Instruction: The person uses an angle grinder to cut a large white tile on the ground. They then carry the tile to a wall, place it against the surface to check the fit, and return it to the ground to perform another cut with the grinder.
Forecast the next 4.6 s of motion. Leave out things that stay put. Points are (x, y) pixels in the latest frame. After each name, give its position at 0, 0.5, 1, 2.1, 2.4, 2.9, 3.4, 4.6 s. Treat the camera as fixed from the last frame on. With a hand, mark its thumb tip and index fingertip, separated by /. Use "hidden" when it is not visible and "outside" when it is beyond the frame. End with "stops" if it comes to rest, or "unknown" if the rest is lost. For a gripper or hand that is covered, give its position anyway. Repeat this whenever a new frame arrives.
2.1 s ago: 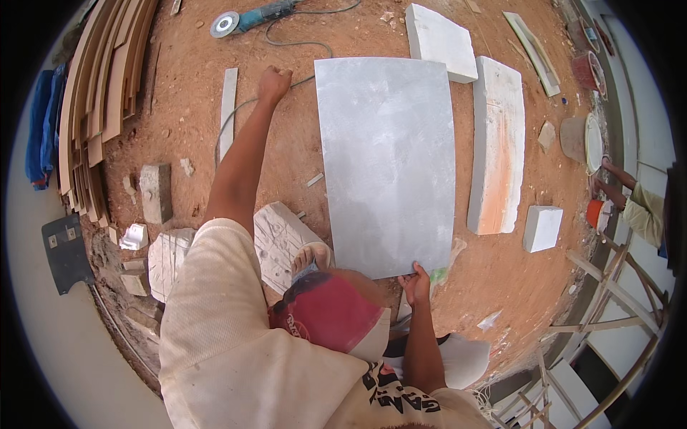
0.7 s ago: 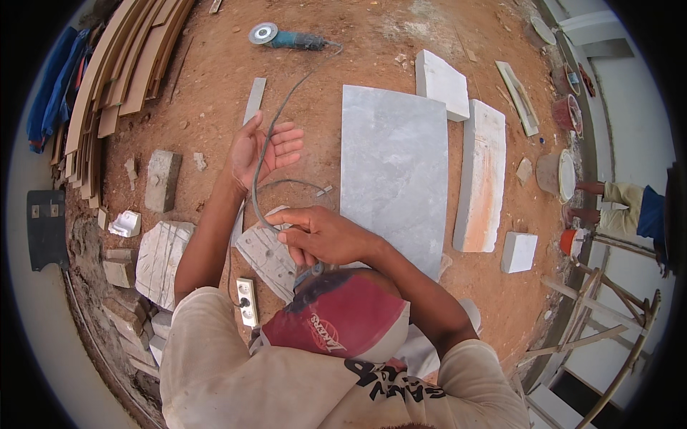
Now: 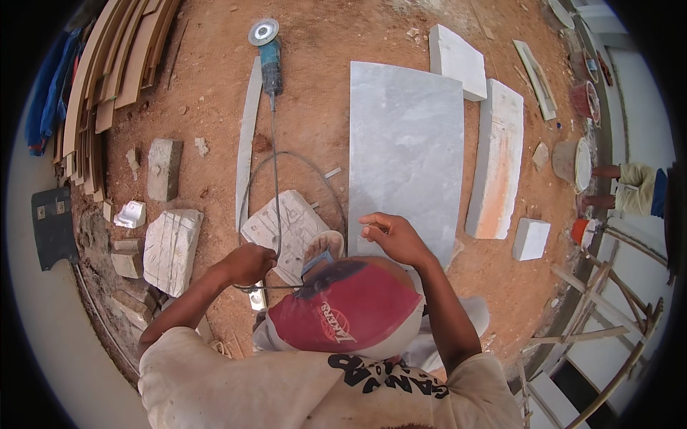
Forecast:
teal corded angle grinder: (269, 56) (256, 61) (246, 59) (469, 248) (492, 259) (499, 222) (551, 231) (476, 236)
left hand: (274, 264)/(270, 265) (270, 81)/(247, 83) (264, 57)/(263, 67) (440, 292)/(459, 258) (380, 251)/(385, 244) (217, 140)/(214, 140) (225, 142)/(235, 121) (438, 262)/(446, 233)
right hand: (366, 229)/(361, 224) (384, 242)/(383, 234) (397, 244)/(397, 235) (485, 267)/(481, 256) (500, 269)/(499, 249) (508, 229)/(504, 205) (554, 242)/(543, 216) (483, 246)/(484, 241)

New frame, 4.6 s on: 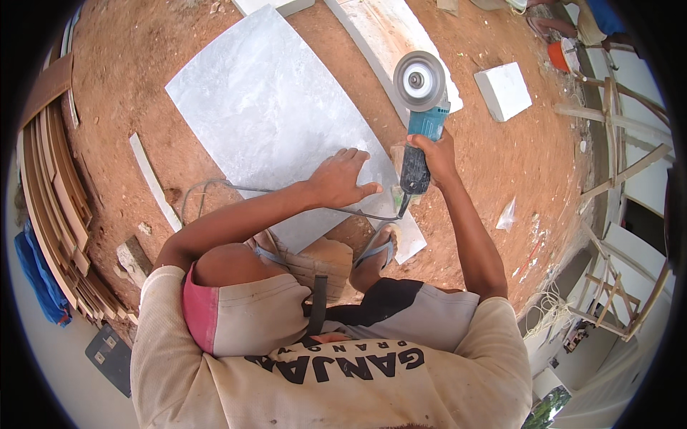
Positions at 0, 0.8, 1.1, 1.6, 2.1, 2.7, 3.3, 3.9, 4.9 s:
teal corded angle grinder: (423, 125) (407, 138) stops
left hand: (371, 188)/(361, 151) (313, 157)/(289, 111) (313, 156)/(289, 111) unknown
right hand: (411, 136)/(415, 129) (403, 156)/(409, 136) stops

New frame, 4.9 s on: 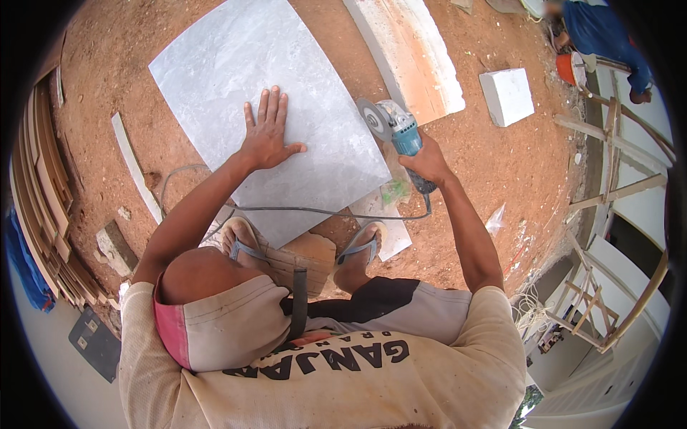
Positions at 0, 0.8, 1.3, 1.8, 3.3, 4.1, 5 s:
teal corded angle grinder: (405, 138) (404, 136) (403, 136) (403, 135) (398, 127) (395, 122) (393, 118)
right hand: (401, 159)/(406, 131) (399, 156)/(406, 130) (398, 156)/(405, 130) (397, 155)/(405, 128) (392, 146)/(399, 123) (390, 143)/(399, 120) (388, 138)/(396, 115)

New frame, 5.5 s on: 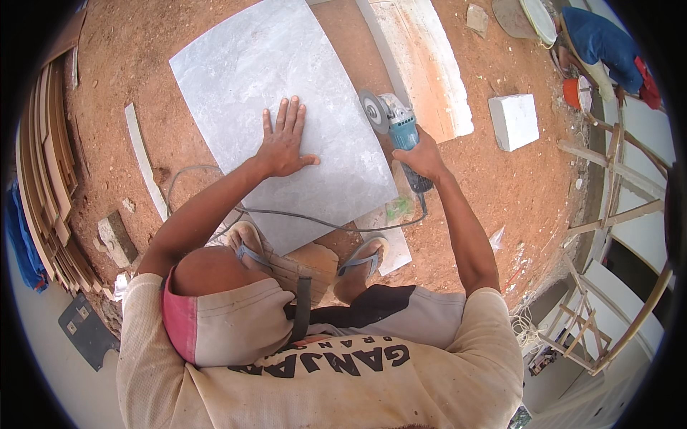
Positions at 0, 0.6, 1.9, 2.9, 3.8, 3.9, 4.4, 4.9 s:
teal corded angle grinder: (403, 132) (401, 129) (397, 122) (394, 114) (392, 107) (391, 106) (390, 102) (388, 97)
right hand: (397, 153)/(406, 130) (396, 149)/(404, 128) (392, 142)/(402, 120) (390, 134)/(399, 113) (387, 127)/(397, 106) (386, 127)/(397, 106) (386, 123)/(395, 102) (384, 119)/(394, 97)

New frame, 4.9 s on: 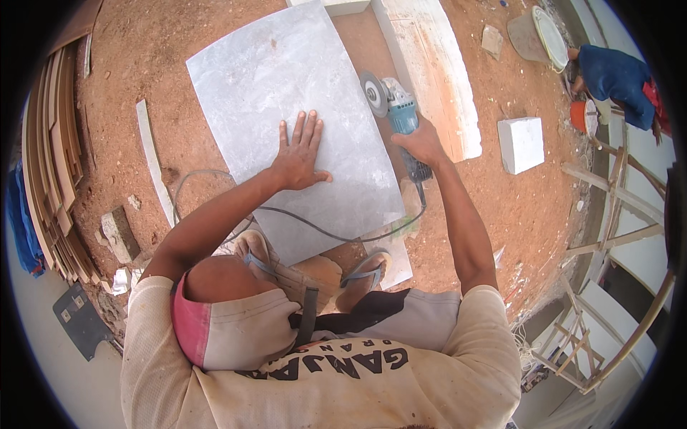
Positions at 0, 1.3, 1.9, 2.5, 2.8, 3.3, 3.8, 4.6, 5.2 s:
teal corded angle grinder: (401, 117) (398, 108) (397, 105) (395, 102) (395, 102) (398, 106) (396, 101) (394, 96) (392, 93)
right hand: (397, 139)/(408, 117) (393, 129)/(403, 109) (391, 126)/(402, 106) (389, 123)/(402, 101) (390, 122)/(403, 101) (393, 127)/(405, 105) (391, 122)/(400, 102) (389, 115)/(397, 96) (387, 113)/(395, 95)

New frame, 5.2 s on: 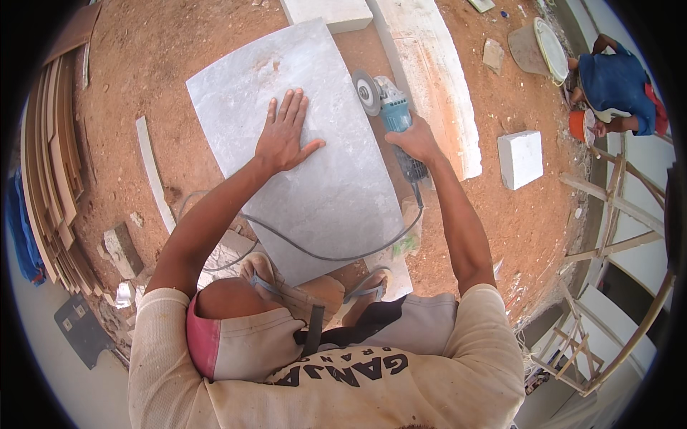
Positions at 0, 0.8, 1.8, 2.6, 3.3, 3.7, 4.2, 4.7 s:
teal corded angle grinder: (395, 116) (393, 111) (389, 102) (388, 96) (385, 92) (383, 88) (382, 85) (381, 81)
right hand: (390, 137)/(397, 116) (388, 132)/(396, 113) (384, 123)/(393, 106) (382, 118)/(393, 104) (381, 115)/(391, 101) (378, 109)/(389, 94) (377, 106)/(388, 95) (375, 103)/(386, 86)

